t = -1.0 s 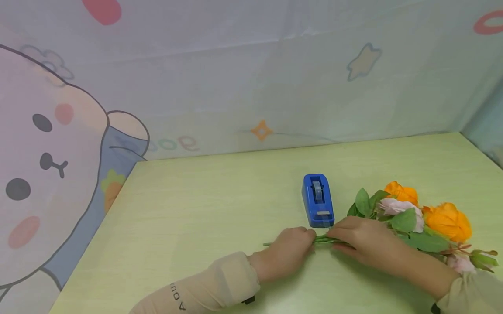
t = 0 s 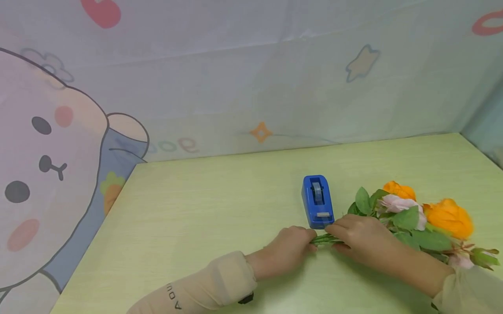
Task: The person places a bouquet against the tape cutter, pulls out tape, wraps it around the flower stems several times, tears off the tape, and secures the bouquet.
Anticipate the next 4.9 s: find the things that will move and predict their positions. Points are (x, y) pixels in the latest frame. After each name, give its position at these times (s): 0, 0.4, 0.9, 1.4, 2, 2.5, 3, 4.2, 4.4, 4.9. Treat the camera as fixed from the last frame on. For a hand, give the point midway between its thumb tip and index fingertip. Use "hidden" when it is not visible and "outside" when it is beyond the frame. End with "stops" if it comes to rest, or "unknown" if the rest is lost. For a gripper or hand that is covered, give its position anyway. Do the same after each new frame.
bouquet of artificial flowers: (391, 225) (392, 225) (393, 226) (394, 226) (397, 228) (400, 230) (398, 230) (399, 229) stops
right hand: (330, 233) (333, 234) (334, 234) (332, 232) (333, 232) (335, 236) (326, 234) (330, 228) (327, 227) (341, 236)

